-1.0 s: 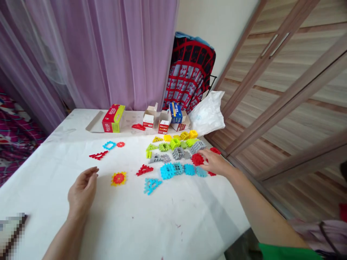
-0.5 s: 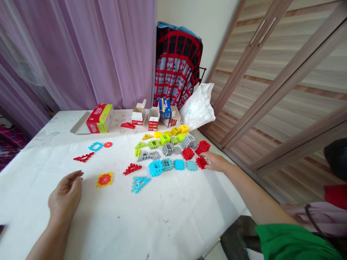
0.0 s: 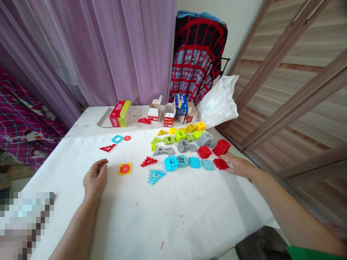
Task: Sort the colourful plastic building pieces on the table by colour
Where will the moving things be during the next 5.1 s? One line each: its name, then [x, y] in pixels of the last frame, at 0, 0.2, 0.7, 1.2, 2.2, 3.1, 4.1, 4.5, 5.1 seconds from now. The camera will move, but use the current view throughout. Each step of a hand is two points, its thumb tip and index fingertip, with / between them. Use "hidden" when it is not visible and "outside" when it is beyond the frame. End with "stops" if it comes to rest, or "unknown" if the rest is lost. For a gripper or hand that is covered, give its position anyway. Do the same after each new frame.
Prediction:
red triangular building piece: [108, 148] [108, 148] [108, 148] [106, 152] [125, 164] [146, 158] hidden hidden [144, 164]
yellow square frame building piece: [125, 169] [125, 169] [125, 169] [125, 169] [125, 169] [125, 169] [125, 170] [127, 172] [133, 155]
left hand: [105, 165]/[106, 161] [105, 164]/[107, 160] [90, 166]/[92, 163] [90, 165]/[93, 162] [120, 165]/[121, 167] [95, 158]/[104, 162] stops

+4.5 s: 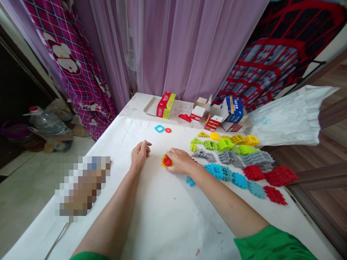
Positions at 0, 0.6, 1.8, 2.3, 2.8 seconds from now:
yellow square frame building piece: [167, 162] [176, 148] [167, 142] [166, 143] [178, 140]
right hand: [168, 167]/[166, 159] [178, 155]/[174, 145] [170, 151]/[169, 146] [165, 149]/[168, 142] [181, 147]/[179, 137]

